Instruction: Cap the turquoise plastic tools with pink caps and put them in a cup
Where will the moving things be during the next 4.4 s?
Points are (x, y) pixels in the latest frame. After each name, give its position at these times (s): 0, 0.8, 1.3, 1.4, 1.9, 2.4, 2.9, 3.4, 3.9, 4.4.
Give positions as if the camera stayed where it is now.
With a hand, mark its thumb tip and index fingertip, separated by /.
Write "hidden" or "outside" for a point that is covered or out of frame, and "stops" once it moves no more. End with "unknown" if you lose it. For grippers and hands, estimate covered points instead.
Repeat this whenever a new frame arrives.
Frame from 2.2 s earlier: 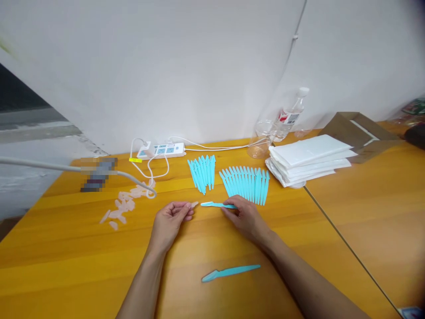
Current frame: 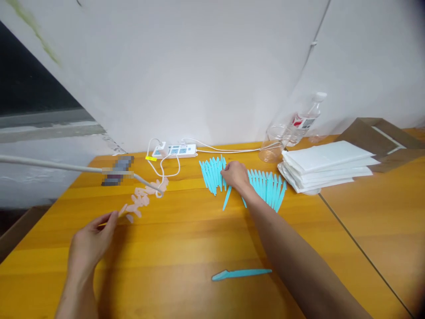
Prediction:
turquoise plastic tool: (224, 175) (233, 212) (269, 194) (277, 196) stops
turquoise plastic tool: hidden hidden hidden hidden hidden (214, 182) (227, 209) (230, 216) (234, 213) (234, 211)
pink cap: (141, 210) (215, 212) (264, 182) (276, 180) hidden hidden hidden hidden hidden hidden
pink cap: hidden hidden hidden hidden hidden hidden (154, 209) (196, 215) (206, 209) (210, 207)
right hand: (226, 171)/(226, 172) (238, 214)/(237, 214) (264, 194)/(267, 200) (274, 190)/(276, 195) (239, 187)/(243, 191) (213, 180)/(215, 182) (235, 211)/(231, 211) (236, 218)/(233, 218) (240, 215)/(236, 215) (240, 213)/(236, 213)

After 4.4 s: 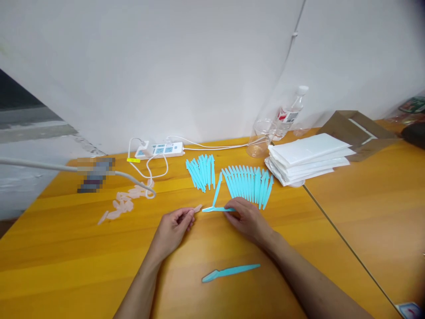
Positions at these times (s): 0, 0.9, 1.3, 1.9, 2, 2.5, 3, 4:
turquoise plastic tool: (222, 210) (251, 186) hidden hidden hidden hidden hidden hidden
turquoise plastic tool: hidden hidden hidden (199, 177) (200, 176) (218, 207) (218, 212) hidden
pink cap: (198, 208) (243, 176) hidden hidden hidden hidden hidden hidden
pink cap: hidden hidden hidden hidden hidden (124, 213) (202, 212) hidden
left hand: (194, 213)/(197, 214) (214, 219)/(217, 205) (201, 214)/(203, 201) (121, 215)/(120, 211) (120, 215)/(118, 212) (122, 217)/(121, 214) (199, 214)/(200, 210) (185, 204)/(182, 196)
right hand: (229, 212)/(225, 211) (249, 185)/(252, 182) (234, 191)/(236, 194) (202, 177)/(201, 177) (203, 175)/(201, 177) (223, 212)/(222, 212) (224, 216)/(221, 216) (211, 169)/(209, 175)

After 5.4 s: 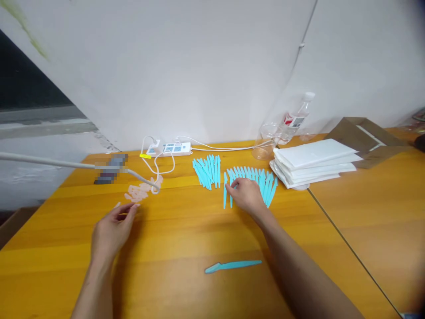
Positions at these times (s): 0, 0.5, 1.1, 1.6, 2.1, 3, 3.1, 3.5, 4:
turquoise plastic tool: hidden (209, 178) (223, 210) (225, 204) (224, 206) (221, 211) (219, 204) (245, 190) hidden
pink cap: (117, 206) (116, 208) (171, 200) (202, 200) (205, 203) (210, 205) (206, 197) (241, 177) hidden
left hand: (137, 207)/(134, 207) (112, 218)/(113, 211) (170, 201)/(167, 198) (197, 201)/(195, 201) (200, 202)/(199, 203) (204, 202)/(204, 202) (201, 200)/(199, 196) (203, 202)/(201, 197) (138, 200)/(130, 197)
right hand: (226, 185)/(230, 189) (208, 172)/(209, 172) (230, 212)/(231, 213) (232, 204)/(233, 208) (232, 206)/(233, 210) (226, 213)/(228, 219) (228, 206)/(229, 213) (244, 190)/(245, 189) (213, 171)/(216, 173)

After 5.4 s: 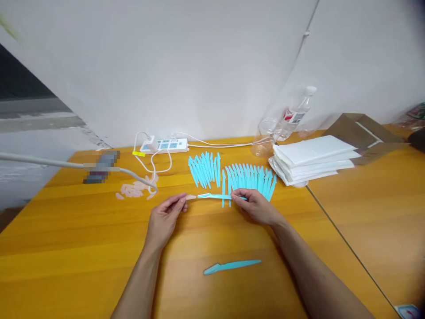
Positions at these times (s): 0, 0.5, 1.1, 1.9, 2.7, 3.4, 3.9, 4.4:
turquoise plastic tool: (220, 197) (219, 199) (240, 186) hidden hidden hidden hidden hidden
turquoise plastic tool: hidden hidden hidden (213, 172) (218, 195) (220, 205) stops
pink cap: (191, 197) (195, 202) (237, 172) hidden hidden hidden hidden hidden
pink cap: hidden hidden hidden hidden (182, 195) (193, 206) (192, 205) (198, 205)
left hand: (185, 201)/(185, 196) (191, 202)/(193, 205) (187, 198)/(182, 189) (152, 198)/(149, 196) (180, 199)/(181, 196) (193, 208)/(194, 206) (190, 210)/(194, 205) (193, 205)/(190, 207)
right hand: (232, 197)/(231, 203) (231, 199)/(231, 206) (238, 189)/(240, 198) (214, 171)/(218, 172) (225, 199)/(223, 199) (229, 206)/(224, 206) stops

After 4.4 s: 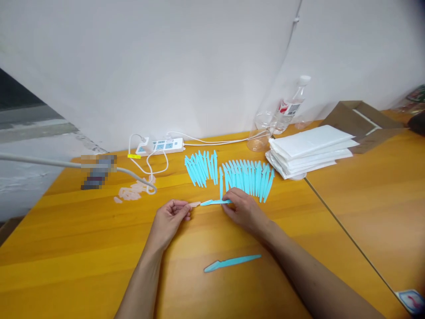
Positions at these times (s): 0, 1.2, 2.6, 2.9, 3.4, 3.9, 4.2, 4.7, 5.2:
turquoise plastic tool: (220, 202) (242, 185) hidden hidden hidden hidden hidden hidden hidden
turquoise plastic tool: hidden hidden (220, 203) (221, 205) (219, 206) (217, 208) (217, 208) (218, 209) (219, 213)
pink cap: (195, 204) (235, 173) hidden hidden hidden hidden hidden hidden hidden
pink cap: hidden hidden hidden hidden hidden (179, 197) (193, 209) (197, 209) (204, 211)
left hand: (191, 205)/(188, 206) (202, 207)/(201, 201) (155, 192)/(154, 191) (172, 199)/(171, 195) (169, 199)/(169, 194) (178, 201)/(176, 194) (187, 214)/(192, 210) (189, 215)/(192, 211) (198, 217)/(201, 213)
right hand: (227, 203)/(223, 204) (242, 186)/(243, 187) (231, 203)/(232, 209) (230, 204)/(232, 211) (227, 204)/(231, 218) (226, 206)/(232, 219) (228, 206)/(235, 219) (229, 206)/(236, 219) (227, 213)/(233, 228)

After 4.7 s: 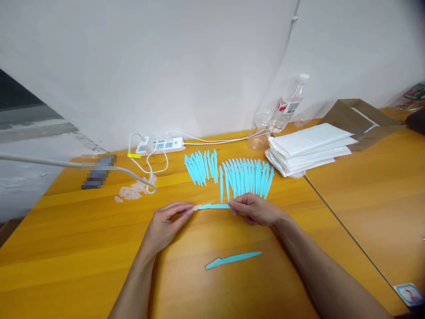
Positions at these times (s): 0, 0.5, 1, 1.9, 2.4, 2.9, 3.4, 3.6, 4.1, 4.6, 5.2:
turquoise plastic tool: (218, 206) (219, 210) (246, 184) hidden hidden hidden hidden hidden hidden hidden hidden
turquoise plastic tool: hidden hidden hidden (208, 166) (221, 177) (224, 204) (223, 204) (223, 210) (246, 185) hidden hidden
pink cap: (197, 207) (204, 210) (239, 172) hidden hidden hidden hidden hidden hidden hidden hidden
pink cap: hidden hidden hidden hidden hidden (195, 203) (199, 206) (208, 211) (240, 173) hidden hidden
left hand: (190, 214)/(193, 209) (199, 215)/(201, 211) (195, 209)/(194, 198) (194, 208)/(196, 201) (151, 188)/(155, 187) (193, 204)/(196, 207) (195, 209)/(198, 211) (203, 211)/(205, 213) (194, 202)/(190, 189) (173, 195)/(173, 191) (154, 182)/(158, 177)
right hand: (229, 203)/(236, 217) (227, 211)/(233, 225) (249, 184)/(253, 199) (208, 166)/(211, 168) (225, 181)/(223, 183) (230, 205)/(231, 210) (230, 204)/(232, 211) (229, 209)/(228, 216) (245, 184)/(246, 188) (213, 174)/(219, 178) (208, 173)/(208, 174)

